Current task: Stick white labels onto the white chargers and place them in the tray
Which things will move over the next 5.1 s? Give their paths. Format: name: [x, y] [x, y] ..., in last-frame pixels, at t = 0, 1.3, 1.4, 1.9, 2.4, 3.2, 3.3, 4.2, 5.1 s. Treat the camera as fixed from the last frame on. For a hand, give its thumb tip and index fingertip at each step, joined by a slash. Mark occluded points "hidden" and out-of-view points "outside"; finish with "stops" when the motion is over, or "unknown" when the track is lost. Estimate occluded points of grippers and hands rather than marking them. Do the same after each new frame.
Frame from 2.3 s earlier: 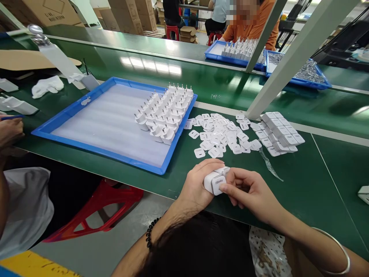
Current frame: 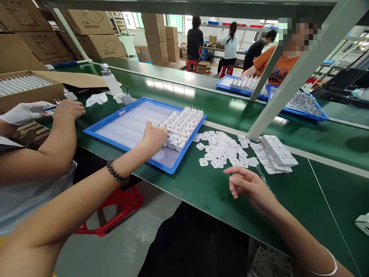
pair of white chargers: [363, 223] [342, 198] [308, 188] [216, 187] [207, 179] [215, 182] [213, 182] stops
white label: hidden hidden hidden hidden [245, 150] [237, 163] [237, 167] [219, 180] [220, 181]
left hand: [162, 139]/[163, 137] [169, 140]/[159, 123] [199, 168]/[203, 153] [218, 189]/[223, 178] [216, 186]/[215, 173] [225, 193]/[226, 177] [223, 190]/[223, 176] [220, 186]/[220, 175] [219, 187]/[221, 175]
right hand: [229, 177]/[225, 174] [329, 193]/[358, 193] [298, 188]/[315, 178] [224, 183]/[222, 164] [239, 147]/[243, 151] [239, 165]/[244, 168] [239, 168]/[243, 171] [219, 180]/[221, 177] [220, 181]/[227, 181]

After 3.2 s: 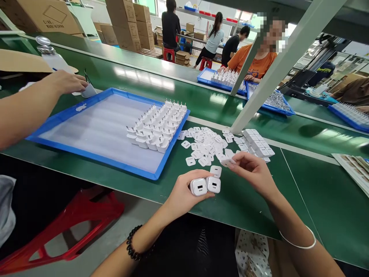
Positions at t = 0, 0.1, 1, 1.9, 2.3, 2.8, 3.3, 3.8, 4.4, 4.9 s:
pair of white chargers: [205, 185] [204, 185] [200, 186] [202, 187] [201, 187] [203, 193] [201, 190] [200, 187] [202, 191] [203, 192]
white label: [227, 162] [227, 166] [210, 182] [211, 183] [210, 184] [212, 192] [212, 188] [210, 183] hidden hidden
white label: [216, 171] [216, 171] [216, 171] [216, 171] [216, 171] [208, 174] [219, 167] [214, 184] [204, 194] [205, 194]
left hand: [216, 195]/[216, 178] [214, 192]/[213, 177] [211, 188]/[210, 177] [210, 189]/[211, 177] [211, 190]/[211, 178] [214, 197]/[216, 185] [216, 199]/[213, 184] [211, 189]/[209, 176] [215, 192]/[214, 182] [215, 190]/[216, 183]
right hand: [229, 165]/[234, 166] [230, 168]/[233, 170] [211, 183]/[211, 179] [211, 183]/[218, 183] [211, 184]/[217, 185] [206, 187]/[211, 174] [215, 170]/[217, 173] [215, 182]/[216, 187] [207, 197]/[198, 191] [204, 199]/[210, 186]

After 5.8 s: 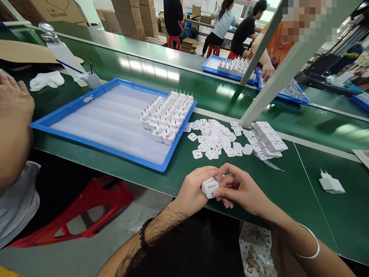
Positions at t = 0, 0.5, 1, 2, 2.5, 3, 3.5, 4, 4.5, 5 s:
right hand: [212, 194]/[220, 183] [213, 195]/[223, 181] [215, 192]/[222, 185] [214, 193]/[222, 188] stops

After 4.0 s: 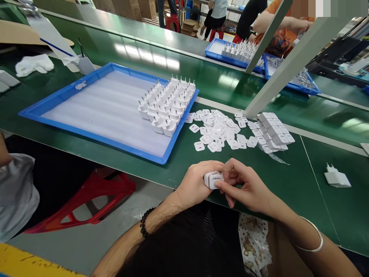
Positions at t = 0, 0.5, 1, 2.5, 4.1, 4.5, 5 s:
pair of white chargers: [213, 179] [214, 180] [214, 179] [186, 157] hidden hidden hidden
white charger: [337, 178] [337, 178] [337, 178] [337, 178] [331, 168] [221, 178] [204, 167]
white label: [216, 180] [217, 180] [217, 180] [167, 153] hidden hidden hidden
left hand: [224, 179]/[229, 180] [224, 179]/[228, 182] [225, 180]/[230, 180] [186, 162]/[171, 145] [181, 156]/[188, 142] [216, 180]/[226, 169] [208, 172]/[206, 161]
right hand: [217, 183]/[227, 183] [217, 185]/[228, 182] [216, 184]/[227, 183] [206, 166]/[206, 151] [317, 166]/[317, 173] [233, 164]/[233, 163] [254, 142]/[256, 143]

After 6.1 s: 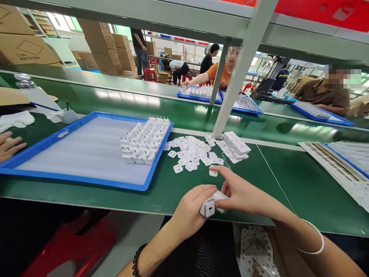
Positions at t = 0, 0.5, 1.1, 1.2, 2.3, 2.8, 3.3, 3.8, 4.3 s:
white charger: [208, 207] [187, 196] [181, 196] [181, 196] [185, 198] [185, 199] [186, 198] [184, 195] [183, 197]
white charger: [220, 200] [200, 189] [192, 187] [192, 188] [194, 190] stops
white label: [213, 172] [206, 173] [207, 186] [205, 183] [198, 189] [198, 190] stops
left hand: [211, 203]/[220, 190] [203, 197]/[197, 186] [198, 194]/[195, 182] [198, 194]/[195, 182] [197, 196]/[197, 185] [198, 195]/[198, 185] [198, 195]/[198, 185] [201, 195]/[197, 184] [201, 199]/[198, 188]
right hand: [217, 206]/[208, 171] [207, 179]/[204, 172] [205, 183]/[203, 186] [204, 183]/[203, 184] [198, 188]/[203, 189] [197, 187]/[206, 182] [196, 187]/[206, 181] [195, 188]/[203, 184] [192, 197]/[192, 186]

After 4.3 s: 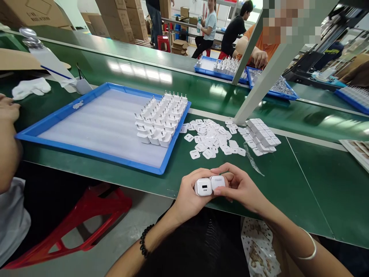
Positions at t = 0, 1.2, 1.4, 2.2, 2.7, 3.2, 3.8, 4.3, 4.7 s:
white label: hidden [247, 148] [238, 162] [209, 187] [210, 188] [212, 190] [208, 189] [206, 191] [203, 193]
left hand: [224, 192]/[220, 179] [221, 188]/[217, 173] [221, 188]/[219, 174] [222, 185]/[221, 177] [219, 184]/[221, 179] [218, 185]/[222, 177] [220, 187]/[222, 179] [217, 189]/[222, 181] [216, 191]/[219, 180]
right hand: [214, 189]/[212, 176] [246, 149]/[249, 155] [239, 161]/[240, 165] [213, 186]/[216, 192] [211, 185]/[212, 183] [211, 186]/[219, 178] [210, 184]/[217, 174] [196, 197]/[200, 173] [201, 181]/[197, 172]

